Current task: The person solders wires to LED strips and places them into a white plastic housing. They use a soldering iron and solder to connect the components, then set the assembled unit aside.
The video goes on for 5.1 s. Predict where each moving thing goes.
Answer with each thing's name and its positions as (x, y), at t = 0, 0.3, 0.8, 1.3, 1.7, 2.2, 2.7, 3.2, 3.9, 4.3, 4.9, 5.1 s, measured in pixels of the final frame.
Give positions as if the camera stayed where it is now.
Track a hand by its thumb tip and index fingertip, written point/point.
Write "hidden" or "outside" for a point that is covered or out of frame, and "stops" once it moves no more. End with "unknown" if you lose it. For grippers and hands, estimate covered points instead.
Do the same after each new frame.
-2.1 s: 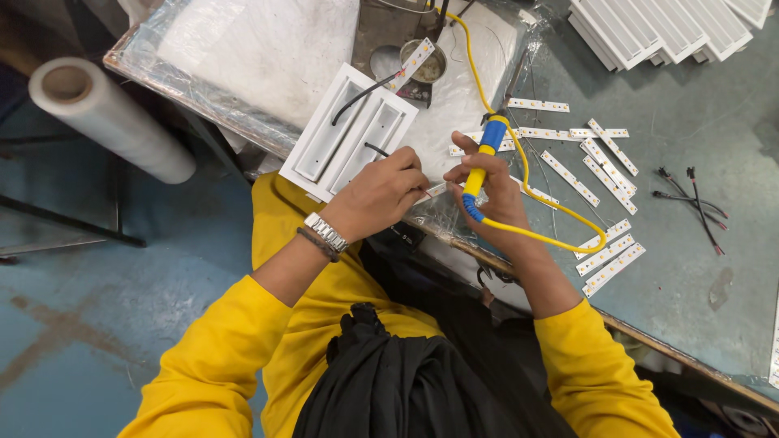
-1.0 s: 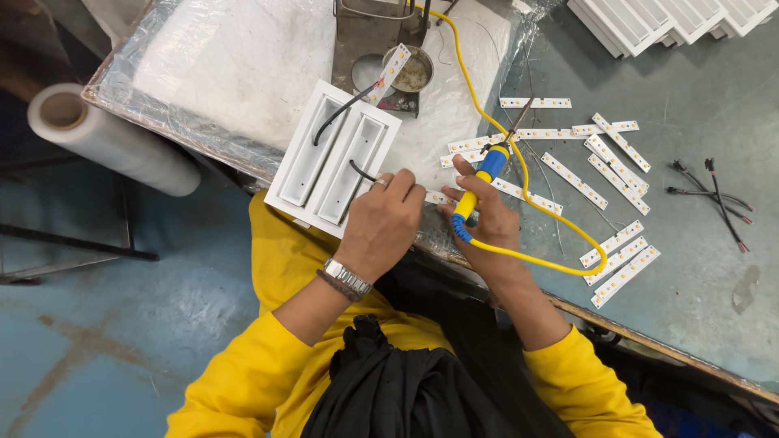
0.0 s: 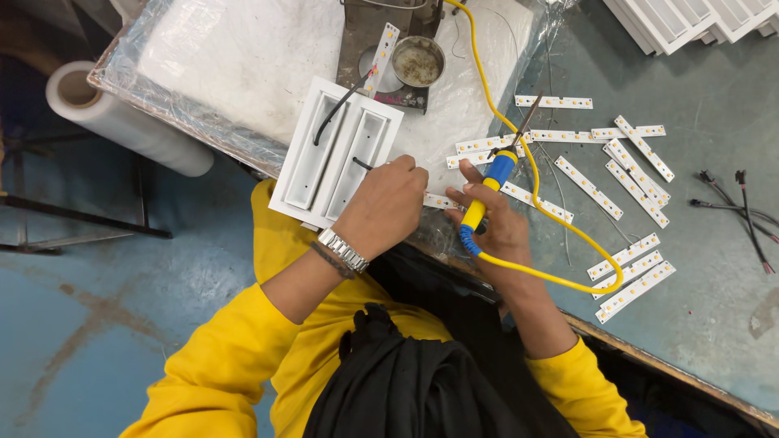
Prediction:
yellow and blue soldering iron: (497, 174) (507, 171) (515, 170) (577, 202) (633, 235) (544, 256) (526, 251) (534, 252) (522, 252) (538, 253) (578, 235) (600, 139)
white LED strip: (438, 201) (450, 199) (458, 198) (457, 200) (460, 199) (458, 198) (459, 198) (458, 198) (457, 198) (456, 197) (456, 198) (446, 200)
left hand: (413, 193)/(412, 193) (426, 199)/(427, 194) (436, 194)/(431, 193) (432, 192)/(428, 195) (440, 190)/(431, 192) (438, 188)/(432, 190) (437, 187)/(432, 189) (438, 189)/(432, 191) (437, 188)/(430, 190) (435, 189)/(429, 189) (437, 186)/(429, 190) (426, 189)/(421, 194)
right hand: (449, 214)/(468, 190) (457, 211)/(477, 188) (465, 210)/(489, 187) (550, 238)/(556, 224) (688, 308)/(685, 266) (596, 277)/(579, 263) (574, 265)/(557, 256) (584, 268)/(566, 256) (571, 262)/(554, 254) (586, 264)/(570, 255) (645, 260)/(620, 247) (674, 175)/(647, 161)

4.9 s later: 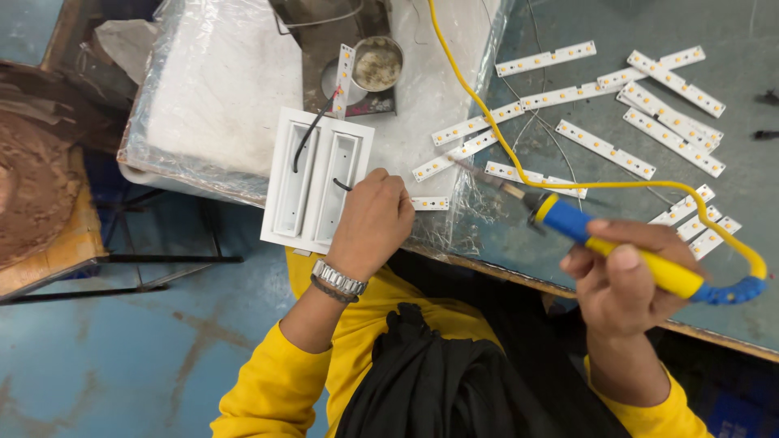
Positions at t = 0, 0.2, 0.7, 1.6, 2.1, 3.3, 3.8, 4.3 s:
yellow and blue soldering iron: (567, 220) (547, 117) outside (341, 0) stops
white plastic housing with LED strips: (316, 180) (316, 180) (316, 180) (248, 218) hidden hidden hidden hidden
white LED strip: (427, 203) (415, 208) (392, 214) (315, 288) hidden hidden hidden hidden
left hand: (404, 196)/(397, 201) (391, 202)/(388, 208) (368, 224)/(371, 220) (277, 257)/(195, 217) outside unknown
right hand: (630, 249)/(604, 235) (620, 151)/(595, 136) outside (411, 269)/(388, 230) outside (755, 292)/outside (743, 289)/(776, 267) (744, 283)/outside

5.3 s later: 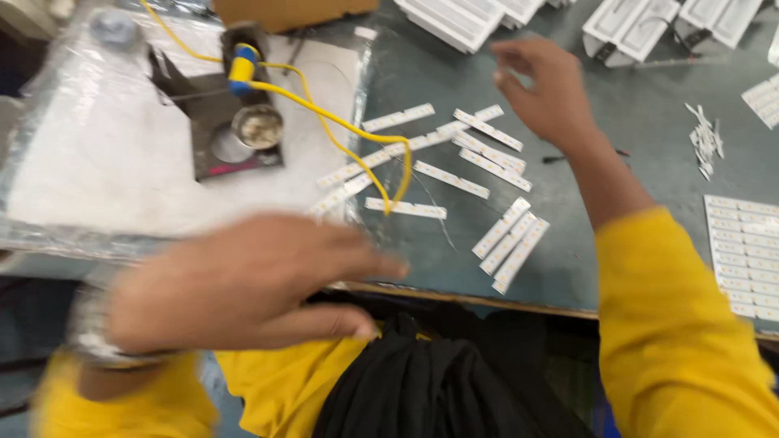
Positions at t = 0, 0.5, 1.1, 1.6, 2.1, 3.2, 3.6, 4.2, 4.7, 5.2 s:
white plastic housing: (450, 18) outside (537, 102) (395, 343) (313, 289) (446, 250) (460, 251) (455, 248) (454, 251) (455, 260)
black wire with connector: (597, 165) (597, 165) (597, 165) (597, 165) (597, 165) (641, 248) (563, 281) (546, 278) (527, 300) (533, 316)
left hand: (375, 338)/(401, 268) (285, 300)/(292, 272) (359, 279)/(346, 214) (391, 346)/(399, 313) (254, 281)/(295, 262) (396, 230)/(421, 227) (411, 233)/(424, 238) (407, 232)/(419, 237) (407, 239)/(427, 241) (401, 264)/(424, 260)
right hand: (497, 75)/(498, 43) (404, 13)/outside (553, 136)/(549, 94) (450, 329)/(426, 304) (670, 167)/(673, 167) (630, 237)/(647, 232) (495, 245)/(514, 243) (490, 233)/(497, 240) (484, 251)/(485, 257) (476, 279)/(482, 288)

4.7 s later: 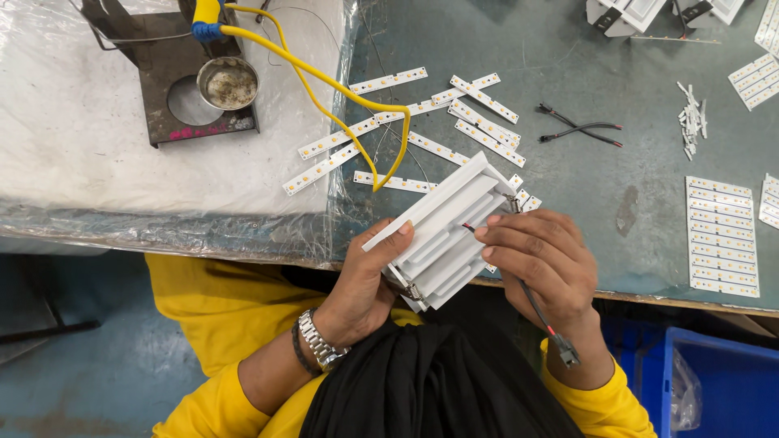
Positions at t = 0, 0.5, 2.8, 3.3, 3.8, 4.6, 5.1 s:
white plastic housing: (443, 231) (440, 258) (392, 247) (390, 246) (394, 251) (423, 238) (429, 239)
black wire with connector: (526, 290) (531, 318) (395, 257) (391, 252) (394, 254) (433, 223) (445, 226)
black wire with connector: (579, 128) (579, 128) (579, 128) (579, 128) (599, 183) (656, 342) (610, 326)
left hand: (404, 227)/(424, 228) (399, 254)/(421, 248) (336, 247)/(361, 229) (333, 244)/(359, 228) (338, 251)/(362, 233) (370, 233)/(398, 224) (380, 235)/(405, 224)
right hand: (488, 242)/(492, 251) (480, 273)/(489, 285) unknown

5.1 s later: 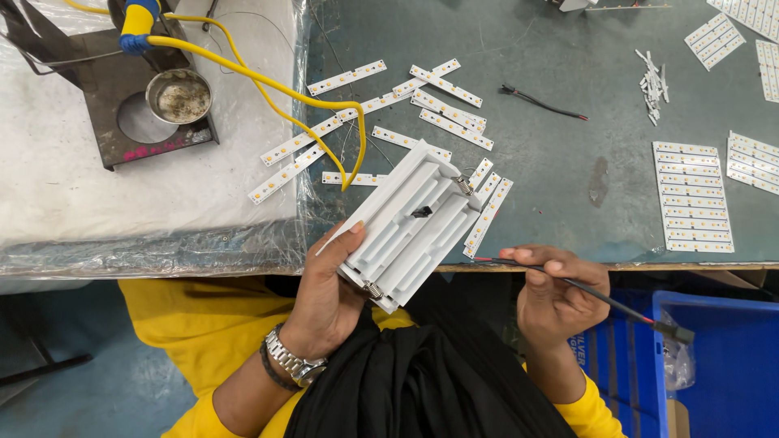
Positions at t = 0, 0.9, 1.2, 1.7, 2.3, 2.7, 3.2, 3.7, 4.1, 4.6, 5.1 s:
white plastic housing: (405, 226) (411, 225) (414, 238) (410, 249) (405, 249) (407, 249) (438, 246) (448, 242) (447, 258) (417, 261) (251, 240)
black wire with connector: (421, 212) (425, 214) (425, 229) (421, 243) (416, 242) (418, 242) (443, 242) (452, 242) (448, 259) (403, 256) (199, 228)
black wire with connector: (584, 288) (530, 285) (528, 324) (521, 342) (492, 344) (484, 358) (490, 320) (477, 312) (459, 324) (419, 314) (216, 247)
left hand: (355, 227)/(380, 214) (361, 228)/(385, 218) (363, 244)/(389, 231) (359, 261)/(378, 250) (355, 261)/(376, 252) (357, 260)/(378, 249) (387, 255)/(405, 241) (397, 254)/(411, 248) (391, 271)/(407, 259) (345, 272)/(378, 253) (144, 278)/(216, 234)
right hand: (536, 270)/(555, 262) (486, 251)/(500, 250) (485, 275)/(501, 277) (482, 279)/(490, 286) (472, 277)/(474, 287) (459, 292)/(468, 301) (462, 285)/(476, 279) (488, 317)/(499, 288) (478, 321)/(470, 263) (518, 241)/(521, 186) (345, 228)/(352, 165)

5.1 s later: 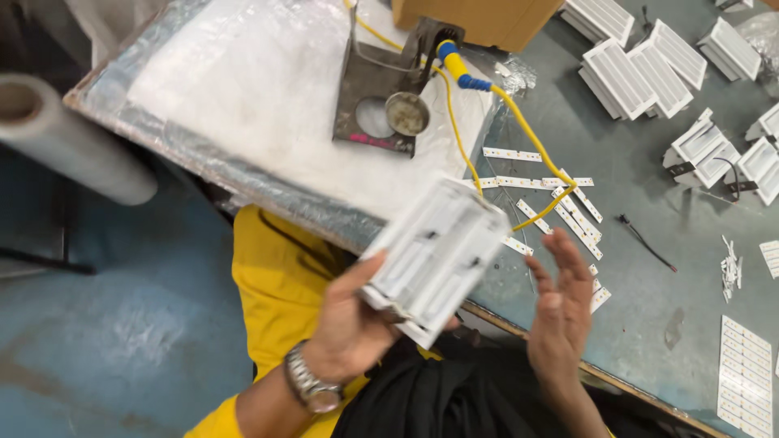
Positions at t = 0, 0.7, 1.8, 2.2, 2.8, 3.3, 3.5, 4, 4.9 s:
white plastic housing: (436, 259) (352, 206) (438, 208) (451, 219) (445, 222) (448, 210) stops
black wire with connector: (430, 235) (378, 192) (407, 161) (441, 173) (449, 158) (450, 142) (452, 143) (442, 137) (438, 146)
black wire with connector: (475, 262) (438, 194) (461, 206) (468, 210) (475, 202) (493, 187) stops
left hand: (377, 254)/(426, 243) (334, 226)/(341, 193) (437, 249)/(447, 215) (432, 256)/(450, 234) (434, 254)/(457, 228) (408, 142)/(374, 110) (433, 140)/(379, 100) (422, 143)/(420, 133) (438, 146)/(439, 152)
right hand: (548, 289)/(565, 243) (470, 203)/(448, 184) (462, 219)/(455, 201) (518, 261)/(510, 236) (449, 156)/(446, 151) (448, 129)/(445, 127) (450, 133)/(447, 133) (446, 141)/(442, 144) (431, 114)/(432, 110)

